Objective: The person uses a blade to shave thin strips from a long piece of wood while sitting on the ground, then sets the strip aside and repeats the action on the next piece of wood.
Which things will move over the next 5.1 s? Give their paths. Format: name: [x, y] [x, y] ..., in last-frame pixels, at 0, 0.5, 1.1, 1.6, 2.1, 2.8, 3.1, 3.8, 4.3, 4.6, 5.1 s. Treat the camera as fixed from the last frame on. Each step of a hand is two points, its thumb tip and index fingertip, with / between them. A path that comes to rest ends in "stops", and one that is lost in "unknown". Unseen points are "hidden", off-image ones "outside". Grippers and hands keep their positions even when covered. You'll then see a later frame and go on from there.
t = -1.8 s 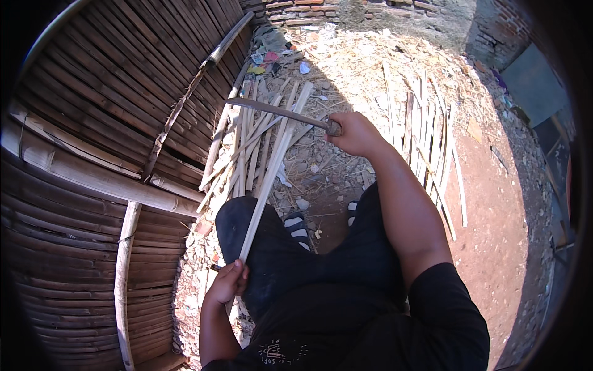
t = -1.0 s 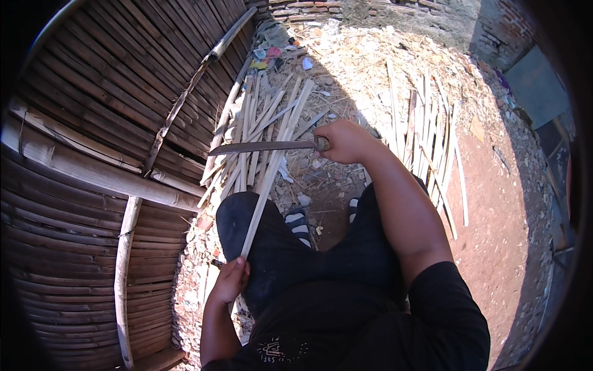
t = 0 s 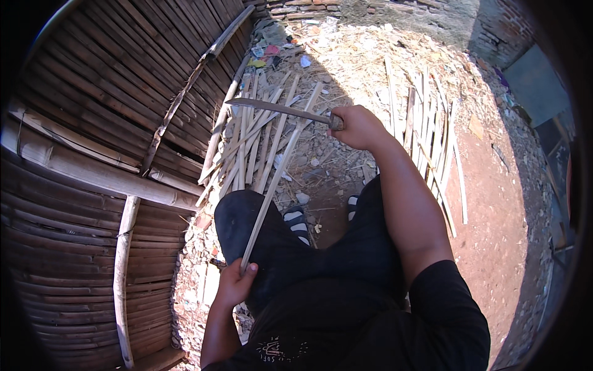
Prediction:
machete with dark blade: [289, 111] [296, 102] [275, 118] [280, 105] [323, 54] [287, 57] [239, 73] [281, 66] [280, 71] [273, 72] [242, 190]
long pale bamboo strip: [274, 184] [274, 183] [265, 196] [265, 201] [235, 172] [136, 198] [177, 155] [279, 120] [288, 109] [279, 112] [262, 113]
left hand: [256, 264]/[251, 271] [252, 262]/[250, 271] [230, 281]/[236, 301] [228, 287]/[233, 307] [204, 273]/[216, 291] [115, 232]/[122, 206] [146, 208]/[155, 184] [284, 239]/[278, 211] [239, 237]/[226, 239] [238, 239]/[231, 246] [256, 229]/[242, 232]
right hand: [328, 135]/[335, 121] [333, 129]/[338, 116] [318, 131]/[325, 119] [322, 127]/[329, 113] [328, 106]/[337, 103] [290, 123]/[291, 107] [254, 142]/[255, 130] [276, 128]/[278, 124] [278, 135]/[275, 129] [288, 135]/[289, 126] [289, 184]/[291, 169]

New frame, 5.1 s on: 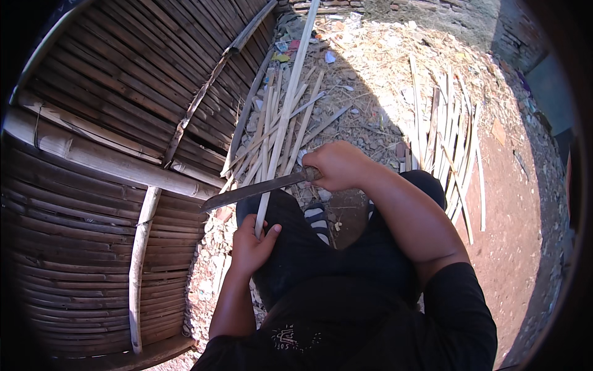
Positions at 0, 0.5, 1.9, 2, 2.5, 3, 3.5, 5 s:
machete with dark blade: [265, 186] [270, 182] [282, 133] [281, 145] [289, 144] [294, 129] [300, 102] [284, 164]
long pale bamboo strip: [287, 109] [302, 101] [300, 75] [301, 76] [323, 90] [319, 93] [308, 87] [308, 93]
left hand: [277, 225]/[263, 227] [279, 206]/[269, 213] [277, 208]/[272, 217] [278, 208]/[273, 217] [281, 210]/[272, 214] [275, 215]/[269, 220] stops
right hand: [312, 182]/[315, 167] [316, 178]/[325, 161] [335, 144]/[338, 127] [333, 149]/[335, 133] [348, 142]/[346, 130] [345, 137]/[349, 123] [344, 126]/[350, 115] [333, 159]/[334, 145]

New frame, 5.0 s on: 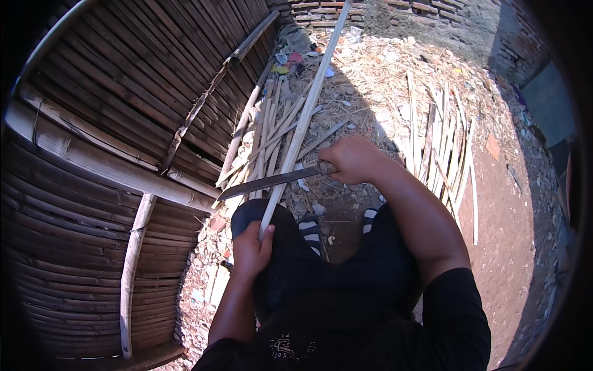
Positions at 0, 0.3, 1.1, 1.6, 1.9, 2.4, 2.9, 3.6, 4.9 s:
machete with dark blade: [281, 179] [292, 130] [312, 112] [279, 170] [310, 113] [285, 144] [275, 181] [280, 167] [328, 109]
right hand: [330, 175]/[331, 161] [337, 154]/[340, 142] [350, 141]/[354, 127] [329, 171]/[329, 156] [351, 141]/[357, 129] [334, 156]/[337, 143] [328, 175]/[324, 164] [332, 172]/[331, 159] [350, 138]/[356, 127]

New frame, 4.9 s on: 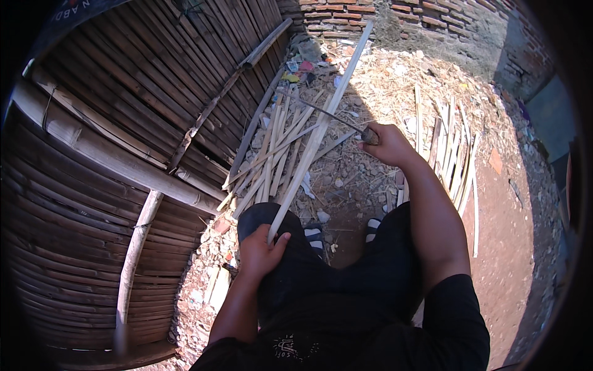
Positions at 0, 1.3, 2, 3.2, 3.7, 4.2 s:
machete with dark blade: [338, 119] [311, 133] [316, 131] [293, 165] [291, 175] [293, 161]
long pale bamboo strip: [325, 123] [317, 118] [321, 122] [317, 131] [314, 142] [311, 142]
right hand: [359, 148]/[364, 137] [352, 159]/[356, 148] [354, 155]/[361, 144] [341, 168]/[338, 157] [337, 176]/[341, 162] [340, 172]/[342, 160]

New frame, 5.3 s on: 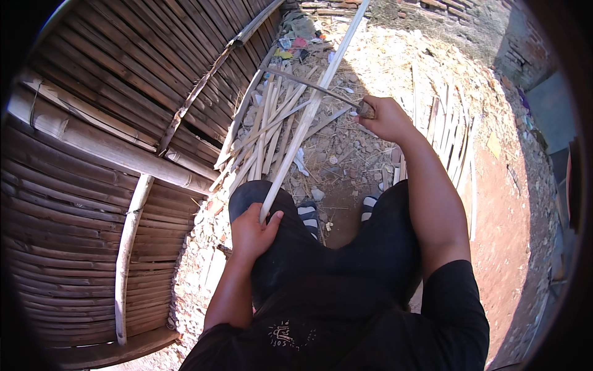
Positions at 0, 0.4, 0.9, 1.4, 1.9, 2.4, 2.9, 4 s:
machete with dark blade: [320, 89] [279, 161] [290, 140] [328, 85] [296, 115] [284, 153] [347, 79] [279, 164]
long pale bamboo strip: [314, 104] [314, 93] [315, 95] [315, 95] [312, 90] [310, 89] [318, 91] [311, 94]
right hand: [357, 121]/[364, 111] [334, 153]/[331, 142] [340, 145]/[340, 134] [361, 119]/[368, 108] [343, 136]/[344, 122] [333, 157]/[333, 143] [360, 115]/[367, 106] [332, 158]/[328, 147]

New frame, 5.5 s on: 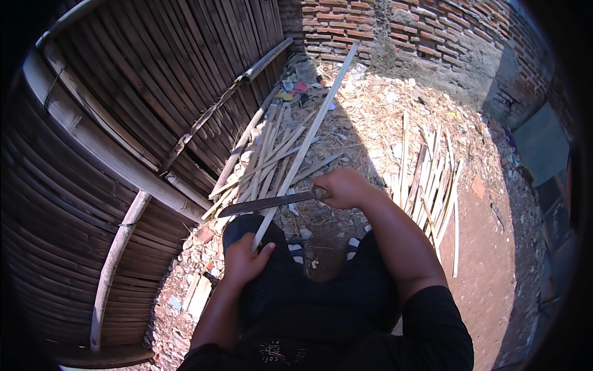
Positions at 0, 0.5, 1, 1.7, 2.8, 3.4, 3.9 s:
machete with dark blade: [278, 201] [303, 153] [328, 125] [318, 139] [276, 212] [288, 171] [341, 134]
right hand: [321, 200]/[323, 188] [338, 178]/[342, 166] [349, 163]/[356, 153] [340, 173]/[347, 163] [322, 204]/[316, 191] [331, 186]/[333, 174] [348, 167]/[354, 159]

